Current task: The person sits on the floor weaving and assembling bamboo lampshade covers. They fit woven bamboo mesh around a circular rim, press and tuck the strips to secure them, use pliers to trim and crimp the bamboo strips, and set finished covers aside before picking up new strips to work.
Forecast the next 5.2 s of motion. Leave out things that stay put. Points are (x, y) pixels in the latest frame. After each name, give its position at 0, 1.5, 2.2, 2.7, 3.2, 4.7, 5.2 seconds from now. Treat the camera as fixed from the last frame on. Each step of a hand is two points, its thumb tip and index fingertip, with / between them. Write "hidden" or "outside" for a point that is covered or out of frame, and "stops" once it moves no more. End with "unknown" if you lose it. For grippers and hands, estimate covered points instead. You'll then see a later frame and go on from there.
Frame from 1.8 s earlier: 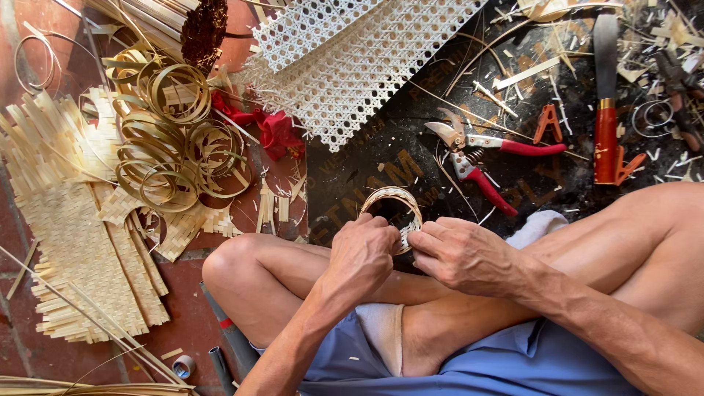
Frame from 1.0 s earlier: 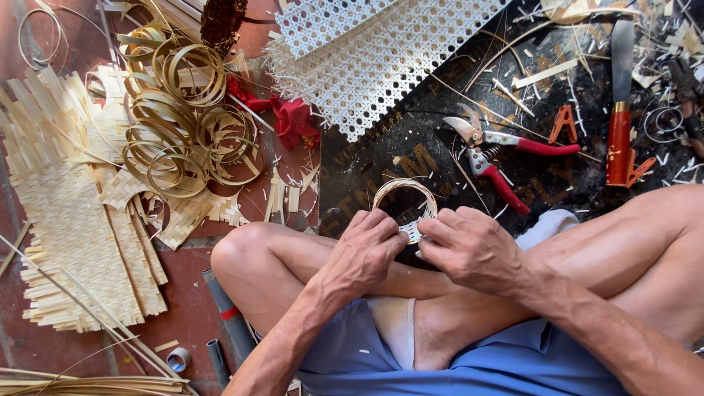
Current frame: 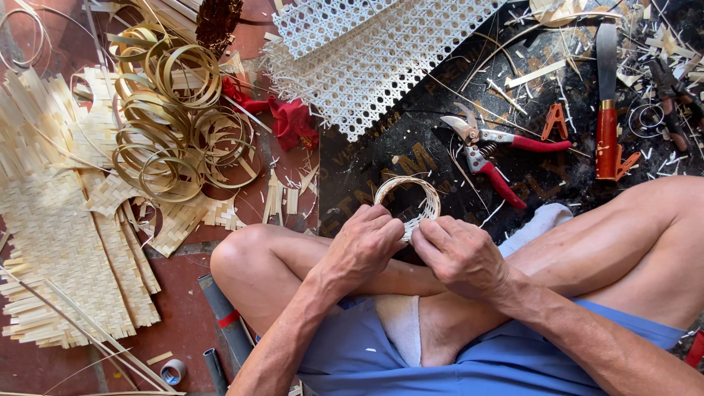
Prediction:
red-handled pruning shears: (488, 147) (488, 147) (488, 147) (488, 147) (488, 147) (474, 144) (522, 260)
thin bamboo strip: hidden hidden hidden hidden hidden (414, 245) (310, 247)
left hand: (403, 242)/(391, 240) (395, 258)/(389, 251) (398, 275)/(389, 263) (398, 279)/(395, 268) (398, 270)/(395, 258) (407, 257)/(417, 240) (413, 273)/(409, 266)
right hand: (426, 254)/(419, 231) (422, 238)/(413, 212) (429, 248)/(423, 228) (429, 251)/(418, 230) (419, 258)/(406, 234) (474, 182)/(492, 123) (496, 274)/(493, 216)

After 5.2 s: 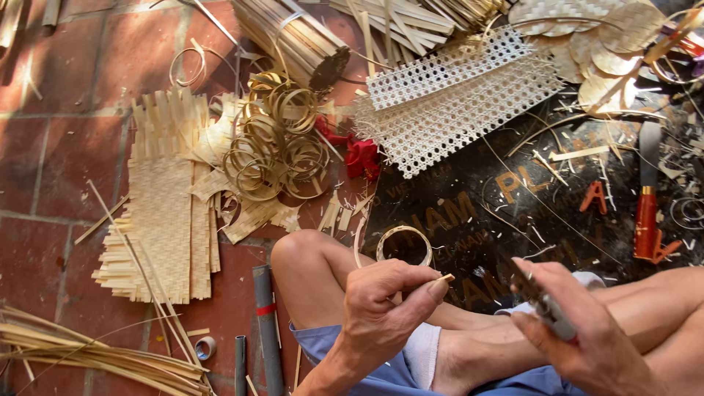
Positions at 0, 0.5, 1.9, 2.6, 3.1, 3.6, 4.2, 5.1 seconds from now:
woven mesh lampshade cover: (404, 250) (404, 250) (404, 250) (404, 250) (404, 250) (404, 250) (448, 232) (447, 233)
red-handled pruning shears: (544, 305) (499, 339) (534, 198) stops
thin bamboo strip: (361, 244) (349, 254) (379, 266) (470, 247) (570, 222) (543, 290) (449, 229) (448, 217)
left hand: (441, 284)/(439, 279) (440, 291)/(435, 283) (273, 294)/(293, 286) (352, 280)/(365, 290) (401, 264)/(414, 241) (421, 280)/(422, 254) (427, 287)/(434, 277) (423, 265)/(423, 268)
right hand: (519, 319)/(523, 263) (495, 340)/(495, 282) (442, 211)/(430, 209) (601, 282)/(574, 287) (682, 288)/(658, 288) (690, 310)/(664, 301) (468, 298)/(478, 290) (462, 290)/(467, 285)

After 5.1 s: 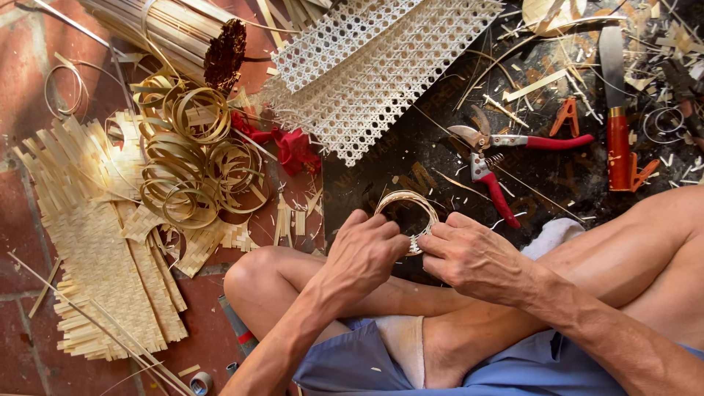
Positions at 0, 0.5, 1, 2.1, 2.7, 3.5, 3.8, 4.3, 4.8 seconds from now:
left hand: (393, 253)/(394, 255) (403, 262)/(403, 262) (410, 259)/(404, 259) (402, 265)/(406, 253) (401, 284)/(403, 270) (396, 270)/(395, 267) (395, 283)/(394, 271) (394, 291)/(397, 267) (395, 298)/(409, 265)
right hand: (437, 272)/(442, 265) (451, 285)/(444, 270) (441, 288)/(439, 278) (444, 278)/(437, 265) (427, 280)/(419, 255) (421, 258)/(422, 255) (435, 265)/(427, 255) (437, 271)/(433, 261) (436, 264)/(423, 244)

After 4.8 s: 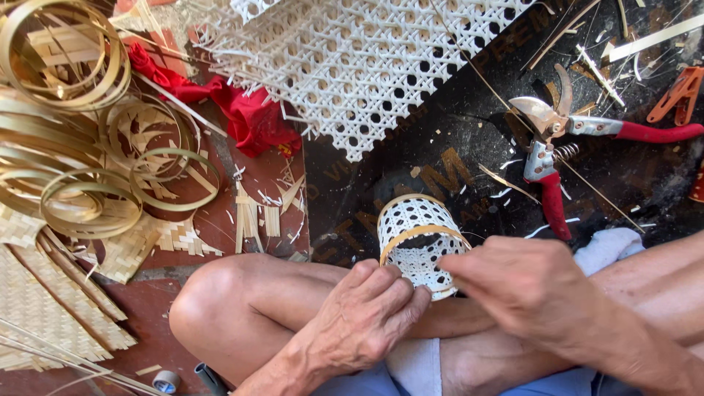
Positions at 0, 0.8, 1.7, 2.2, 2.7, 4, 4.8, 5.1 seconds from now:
woven mesh lampshade cover: (421, 245) (434, 233) (409, 240) (404, 249) (404, 242) (415, 244) outside outside
left hand: (407, 327)/(426, 287) (421, 301)/(428, 283) (399, 297)/(413, 271) (391, 292)/(409, 269) (389, 286)/(407, 267) (413, 311)/(423, 285) outside outside
right hand: (460, 287)/(447, 261) (475, 241)/(476, 217) (441, 231)/(452, 219) (373, 254)/(356, 239) (380, 248)/(363, 234) (470, 289)/(451, 273) outside outside

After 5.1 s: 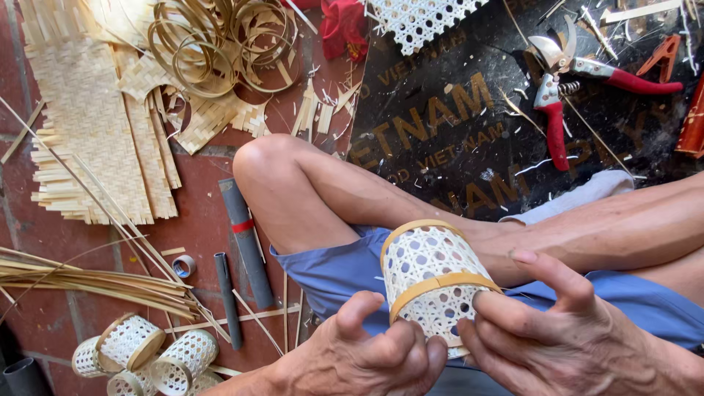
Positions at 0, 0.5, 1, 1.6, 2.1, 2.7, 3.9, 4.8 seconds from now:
woven mesh lampshade cover: (438, 284) (433, 295) (441, 306) (446, 308) (444, 299) (464, 304) (438, 139) (445, 149)
left hand: (408, 359)/(429, 342) (393, 370)/(417, 342) (410, 364)/(416, 361) (413, 357)/(415, 365) (420, 353)/(433, 353) (394, 365)/(399, 332) (419, 132)/(408, 108) (424, 134)/(417, 114)
right hand: (493, 346)/(468, 335) (493, 366)/(461, 334) (488, 351)/(474, 353) (495, 357)/(481, 364) (484, 359)/(458, 342) (504, 360)/(481, 363) (452, 119)/(463, 114) (461, 136)/(472, 132)

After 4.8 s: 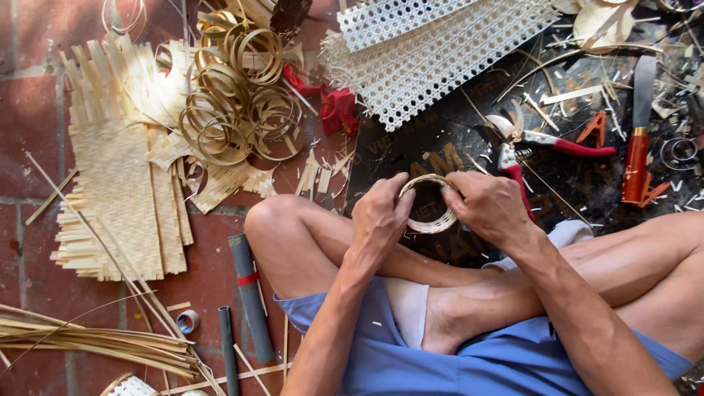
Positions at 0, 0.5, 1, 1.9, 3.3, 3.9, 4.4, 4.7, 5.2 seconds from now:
woven mesh lampshade cover: (429, 204) (432, 207) (430, 198) (434, 208) (425, 225) (435, 198) stops
round woven bamboo disc: hidden hidden hidden hidden hidden (480, 168) (439, 192) stops
left hand: (410, 191)/(403, 175) (420, 185)/(413, 187) (412, 212)/(398, 185) (417, 189)/(410, 182) (393, 216)/(393, 209) (405, 194)/(405, 181) (408, 187)/(411, 177) stops
right hand: (442, 193)/(451, 189) (438, 183)/(450, 190) (460, 208)/(463, 199) (447, 186)/(448, 179) outside (513, 160)/(511, 143) (463, 196)/(463, 181) stops

